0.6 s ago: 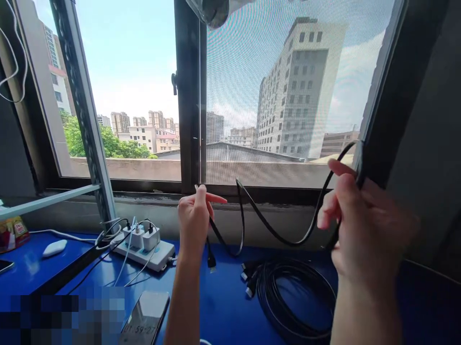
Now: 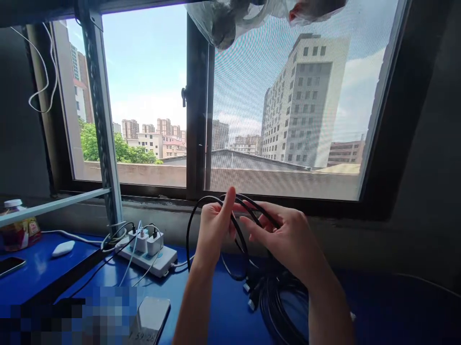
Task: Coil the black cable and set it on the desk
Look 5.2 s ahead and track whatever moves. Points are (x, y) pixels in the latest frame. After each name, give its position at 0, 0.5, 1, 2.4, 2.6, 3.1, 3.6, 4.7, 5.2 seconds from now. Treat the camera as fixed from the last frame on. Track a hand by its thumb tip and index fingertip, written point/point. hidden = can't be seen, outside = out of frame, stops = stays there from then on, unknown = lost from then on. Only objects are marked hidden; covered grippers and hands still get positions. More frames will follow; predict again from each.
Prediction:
black cable with plug ends: (232, 228) (228, 225) (244, 243) (253, 238) (257, 229) (267, 208) (244, 221) (269, 216) (255, 212)
left hand: (236, 188)/(244, 220) (201, 183)/(202, 225) (232, 194)/(239, 209) (236, 198)/(233, 192) (245, 212)/(235, 187) (232, 195)/(238, 212) (216, 195)/(210, 216) (251, 217)/(257, 242) (247, 217)/(256, 235)
right hand: (242, 215)/(239, 212) (255, 201)/(248, 200) (236, 226)/(231, 209) (263, 207)/(259, 200) (260, 204)/(257, 193) (285, 200)/(282, 180) (248, 203)/(255, 189) (272, 189)/(280, 180) (255, 199)/(258, 185)

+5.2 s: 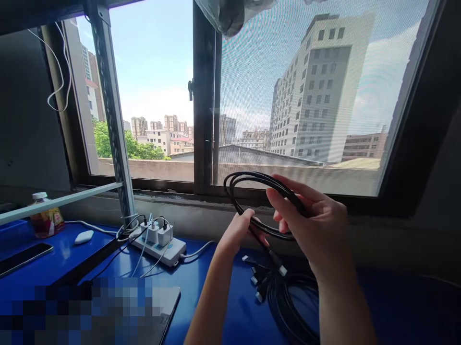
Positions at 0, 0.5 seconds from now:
black cable with plug ends: (264, 205) (275, 201)
left hand: (255, 210)/(264, 229) (281, 213)/(291, 262)
right hand: (264, 191)/(268, 177) (277, 185)/(287, 167)

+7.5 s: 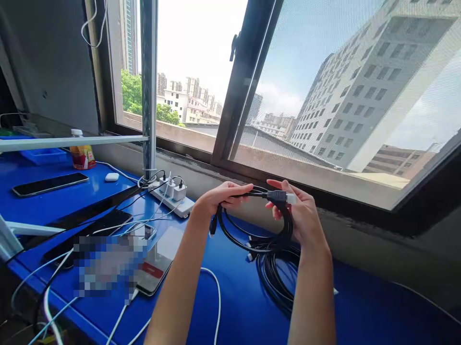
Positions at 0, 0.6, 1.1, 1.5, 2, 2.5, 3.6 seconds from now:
black cable with plug ends: (254, 218) (246, 226) (233, 237) (238, 238) (243, 232) (240, 232) (231, 238)
left hand: (255, 185)/(243, 203) (245, 203)/(238, 212) (225, 206)/(226, 221) (224, 214)/(229, 228) (229, 221)/(228, 227) (223, 228)/(222, 233) (227, 230)/(221, 216)
right hand: (281, 178)/(263, 182) (251, 200)/(249, 195) (232, 214)/(233, 203) (239, 204)/(243, 206) (241, 213)/(251, 201) (244, 214)/(249, 215) (244, 225)/(246, 226)

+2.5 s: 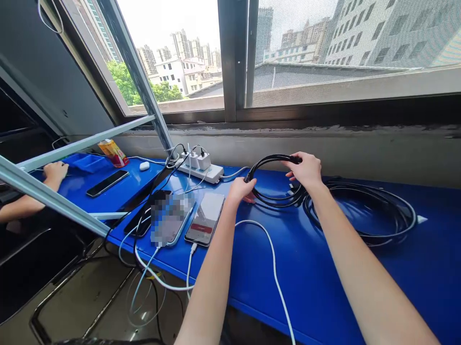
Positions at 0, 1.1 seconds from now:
black cable with plug ends: (276, 181) (267, 190)
left hand: (255, 182)/(256, 187) (261, 182)/(251, 171)
right hand: (276, 161)/(283, 161) (278, 174)/(282, 174)

